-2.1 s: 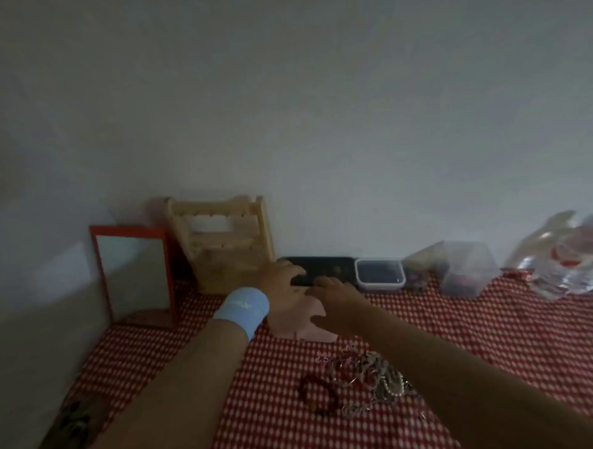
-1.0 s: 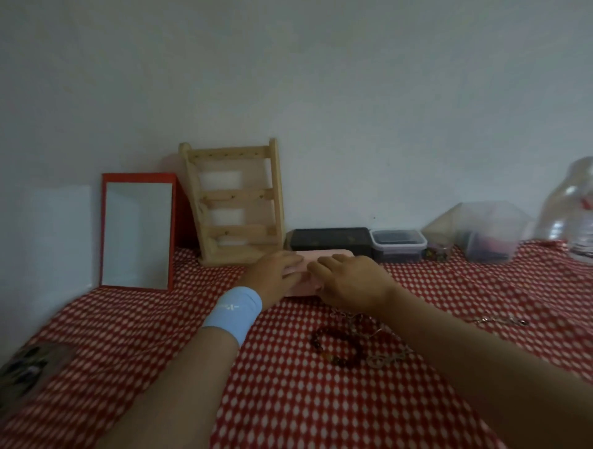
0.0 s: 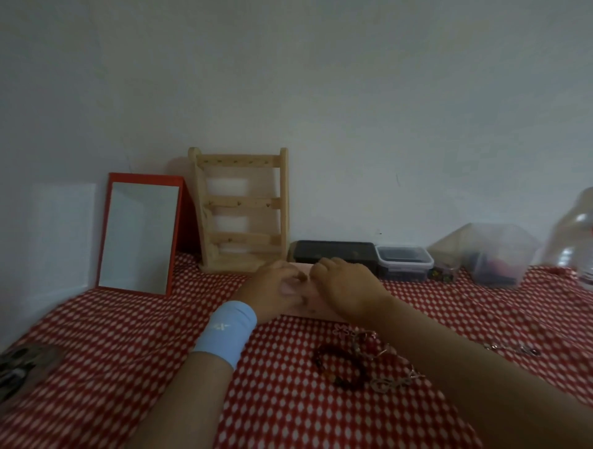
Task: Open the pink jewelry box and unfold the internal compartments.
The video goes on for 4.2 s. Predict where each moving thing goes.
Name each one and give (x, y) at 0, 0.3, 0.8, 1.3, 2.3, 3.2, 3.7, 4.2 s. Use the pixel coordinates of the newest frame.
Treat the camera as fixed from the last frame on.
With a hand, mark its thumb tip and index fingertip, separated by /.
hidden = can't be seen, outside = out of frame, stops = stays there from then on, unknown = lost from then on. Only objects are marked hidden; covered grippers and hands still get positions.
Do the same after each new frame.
pink jewelry box: (310, 294) (319, 285) (352, 261) (394, 286) (397, 282) (401, 279) (400, 287) (406, 295)
left hand: (306, 298)/(306, 278) (306, 262)/(295, 245) (336, 228)/(319, 225) (376, 277)/(364, 258) (367, 274)/(357, 261) (367, 288)/(355, 323) (377, 316)/(367, 329) (400, 347)/(400, 331)
right hand: (312, 279)/(313, 270) (329, 277)/(341, 251) (384, 241)/(380, 225) (418, 254)/(411, 252) (414, 252)/(418, 235) (425, 289)/(425, 285) (409, 299)/(409, 281) (424, 322)/(416, 323)

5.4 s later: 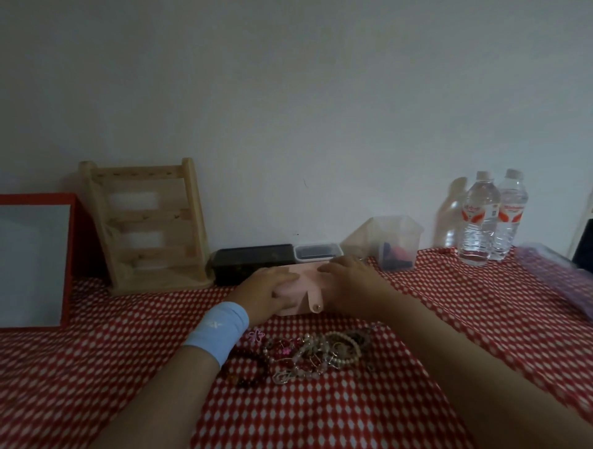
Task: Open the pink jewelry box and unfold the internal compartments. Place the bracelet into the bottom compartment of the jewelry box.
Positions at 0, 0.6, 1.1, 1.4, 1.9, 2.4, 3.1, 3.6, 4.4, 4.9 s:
pink jewelry box: (304, 289) (309, 279) (311, 276) (311, 285) (309, 286) (311, 288) (310, 286) (307, 279) stops
white pearl bracelet: (340, 349) (340, 349) (340, 349) (340, 349) (340, 349) (340, 349) (340, 349) (340, 349) (333, 338) (227, 308)
left hand: (296, 299)/(297, 270) (294, 282)/(273, 246) (281, 287)/(274, 266) (277, 285)/(281, 272) (302, 304)/(296, 275) (289, 278)/(282, 249) (293, 289)/(290, 259) (355, 360)/(350, 349) (324, 319)/(328, 323) (214, 298)/(221, 294)
right hand: (319, 302)/(317, 267) (307, 232)/(327, 227) (336, 245)/(332, 224) (320, 272)/(325, 237) (320, 306)/(312, 279) (329, 254)/(329, 241) (325, 277)/(317, 262) (346, 326)/(339, 328) (331, 323)/(330, 321) (236, 293)/(232, 291)

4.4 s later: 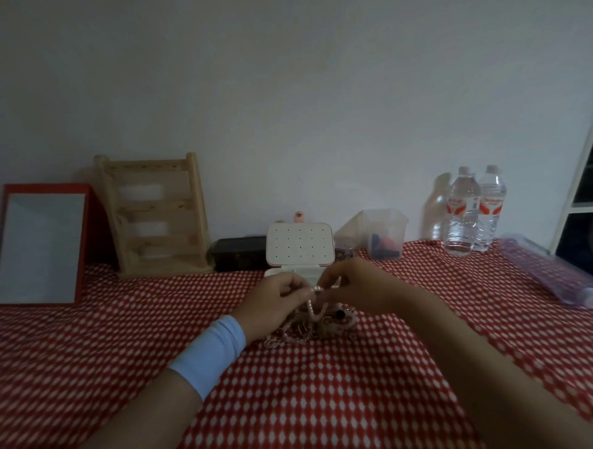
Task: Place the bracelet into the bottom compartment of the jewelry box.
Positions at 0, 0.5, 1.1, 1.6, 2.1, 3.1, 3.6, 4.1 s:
white pearl bracelet: (317, 305) (225, 281) (212, 299) (201, 314) stops
dark brown bead bracelet: (239, 336) (239, 336) (239, 336) (191, 341) (186, 342) (171, 346) stops
pale translucent bead bracelet: (298, 328) (298, 328) (298, 328) (298, 328) (298, 328) (330, 287) (309, 300) (230, 282)
left hand: (310, 290)/(314, 294) (213, 273)/(219, 271) (231, 311)/(237, 311) (182, 347)/(184, 344) (278, 312)/(284, 310) (327, 281)/(329, 281) (297, 274)/(303, 291) (222, 281)/(224, 270)
right hand: (316, 295)/(316, 294) (232, 269)/(229, 268) (245, 304)/(241, 304) (203, 343)/(197, 340) (311, 304)/(305, 302) (341, 275)/(329, 264) (317, 289)/(301, 285) (234, 270)/(237, 272)

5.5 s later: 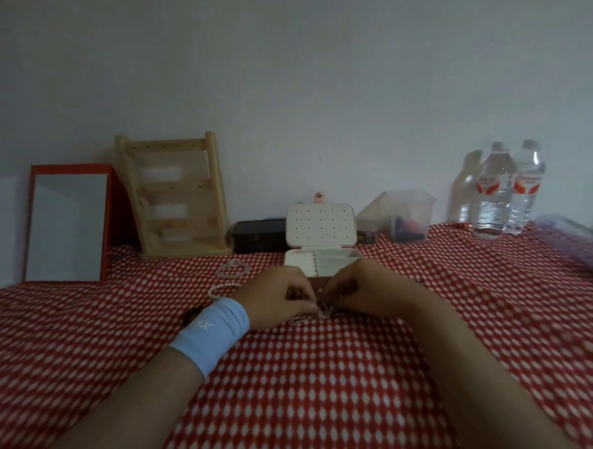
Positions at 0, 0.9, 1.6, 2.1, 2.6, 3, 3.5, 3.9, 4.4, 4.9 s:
pink bead charm bracelet: (322, 305) (311, 274) (299, 275) (248, 234) (246, 269) (245, 265) (248, 266) stops
red cord bracelet: hidden hidden hidden hidden hidden hidden hidden (300, 300) (307, 270) (266, 261)
left hand: (319, 305)/(318, 306) (299, 252)/(312, 253) (290, 254)/(301, 255) (239, 222)/(246, 216) (235, 268)/(239, 270) (232, 262)/(234, 272) (281, 275)/(289, 274) (289, 300)/(297, 301) (302, 257)/(310, 259) (259, 254)/(259, 250)
right hand: (333, 303)/(318, 298) (323, 270)/(316, 273) (324, 268)/(318, 270) (259, 235)/(252, 243) (254, 254)/(254, 255) (255, 253)/(245, 251) (292, 264)/(282, 267) (314, 310)/(309, 308) (315, 248)/(311, 258) (283, 254)/(277, 250)

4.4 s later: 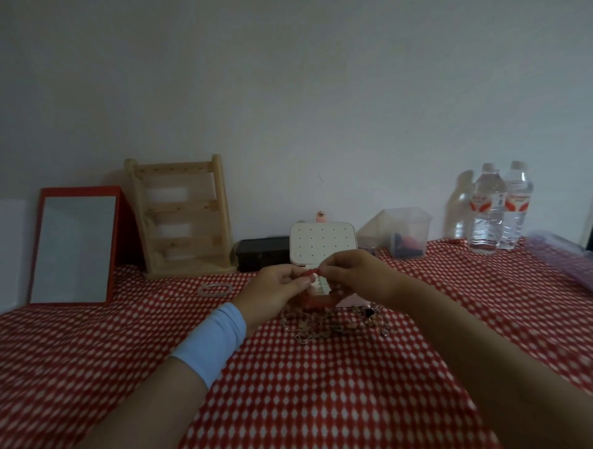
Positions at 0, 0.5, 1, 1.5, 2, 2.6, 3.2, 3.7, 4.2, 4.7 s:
red cord bracelet: (315, 290) (276, 282) (248, 314) (247, 318) (248, 315) stops
thin silver bangle: hidden (297, 321) (293, 320) (290, 320) (286, 319) (286, 288) (247, 351) hidden hidden hidden
thin silver chain necklace: (409, 298) (409, 298) (409, 298) (409, 298) (409, 298) (409, 298) (409, 298) (409, 298) (409, 298) (391, 303)
left hand: (309, 277)/(317, 279) (267, 274)/(267, 270) (230, 312)/(236, 313) (239, 341)/(239, 328) (279, 320)/(281, 310) (280, 273)/(286, 275) (251, 317)/(252, 315) (340, 330)/(343, 325) (356, 326)/(357, 324) (350, 291)/(359, 287)
right hand: (321, 268)/(317, 277) (290, 274)/(284, 270) (257, 300)/(250, 300) (252, 309)/(244, 308) (287, 332)/(289, 329) (298, 274)/(295, 280) (280, 288)/(276, 289) (372, 313)/(360, 312) (396, 289)/(389, 290) (388, 299)/(389, 298)

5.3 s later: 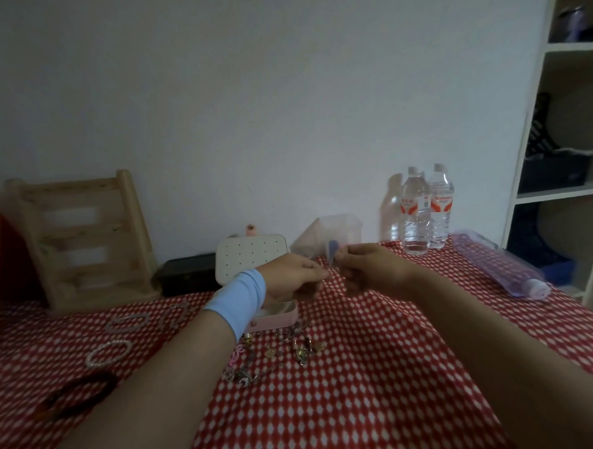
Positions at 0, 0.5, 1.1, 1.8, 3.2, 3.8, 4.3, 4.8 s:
thin silver chain necklace: (332, 270) (335, 260) (329, 285) (339, 256) (346, 294) (352, 293) (340, 255) (329, 261)
left hand: (328, 272)/(329, 285) (321, 246)/(323, 258) (293, 232)/(303, 240) (327, 216)/(332, 225) (347, 308)/(347, 313) (344, 285)/(346, 286) (329, 266)/(331, 262) (316, 261)/(320, 263)
right hand: (335, 258)/(339, 272) (348, 271)/(355, 283) (351, 285)/(351, 292) (346, 266)/(345, 268) (344, 271)/(345, 273) (348, 274)/(352, 283) (343, 248)/(340, 255) (338, 253)/(333, 264)

